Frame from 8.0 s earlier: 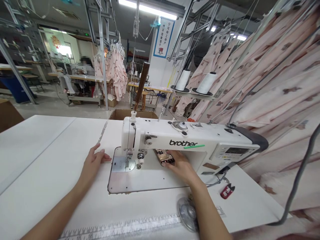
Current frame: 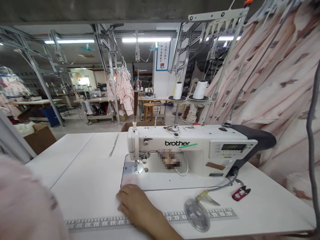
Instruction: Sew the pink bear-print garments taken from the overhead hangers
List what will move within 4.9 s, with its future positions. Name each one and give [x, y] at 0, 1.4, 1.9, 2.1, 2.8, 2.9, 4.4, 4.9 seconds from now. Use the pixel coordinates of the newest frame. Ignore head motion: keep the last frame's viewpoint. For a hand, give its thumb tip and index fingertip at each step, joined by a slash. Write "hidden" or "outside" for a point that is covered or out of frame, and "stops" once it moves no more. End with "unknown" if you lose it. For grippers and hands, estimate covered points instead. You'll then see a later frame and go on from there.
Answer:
pink bear-print fleece garment: hidden outside outside outside [126, 239] [126, 239] outside [111, 230]
right hand: [119, 208]/[117, 203] [114, 218]/[106, 191] [126, 220]/[121, 228] outside [129, 212]/[124, 210] [128, 213]/[125, 213] [125, 187]/[122, 188] [125, 188]/[123, 196]

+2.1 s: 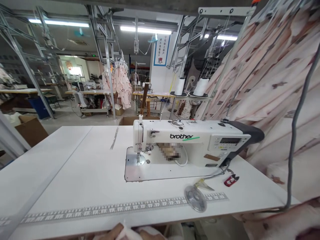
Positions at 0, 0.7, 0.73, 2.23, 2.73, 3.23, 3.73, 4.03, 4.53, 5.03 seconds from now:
pink bear-print fleece garment: [127, 235] [139, 219] [139, 219] [129, 222] [124, 212] [134, 203] [135, 200] [135, 199] [136, 197] [135, 202]
left hand: [126, 226]/[127, 218] [136, 195]/[136, 199] [136, 195]/[136, 199] [129, 170]/[134, 161] [127, 175]/[127, 177] [141, 161]/[138, 164] [136, 157]/[137, 159] stops
right hand: [137, 232]/[138, 235] [141, 196]/[136, 195] [140, 197]/[137, 197] [136, 174]/[132, 176] [133, 176]/[132, 183] [143, 161]/[144, 163] [145, 158]/[144, 160] [145, 157]/[145, 160] stops

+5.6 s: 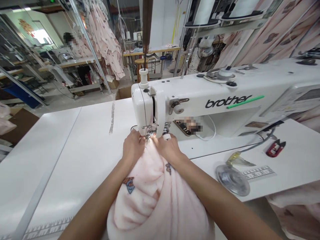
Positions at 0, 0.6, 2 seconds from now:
pink bear-print fleece garment: [153, 195] [152, 191] [151, 180]

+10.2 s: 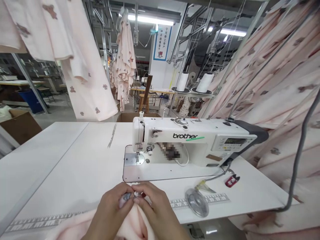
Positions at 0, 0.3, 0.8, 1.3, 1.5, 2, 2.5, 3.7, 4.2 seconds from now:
pink bear-print fleece garment: [125, 223] [128, 229] [128, 229] [113, 227] [122, 218] [122, 213] [128, 208] [131, 206] [131, 209]
left hand: [134, 195]/[135, 197] [135, 201]/[140, 207] [130, 204]/[138, 210] [127, 168]/[132, 165] [128, 160]/[128, 150] [130, 177]/[129, 179] [136, 162]/[136, 164] [135, 156]/[136, 158] [134, 156]/[136, 157]
right hand: [137, 197]/[129, 190] [141, 197]/[143, 202] [134, 209]/[134, 213] [125, 183]/[132, 180] [136, 167]/[135, 169] [135, 176]/[132, 180] [140, 162]/[142, 166] [144, 158]/[144, 160] [145, 156]/[145, 158]

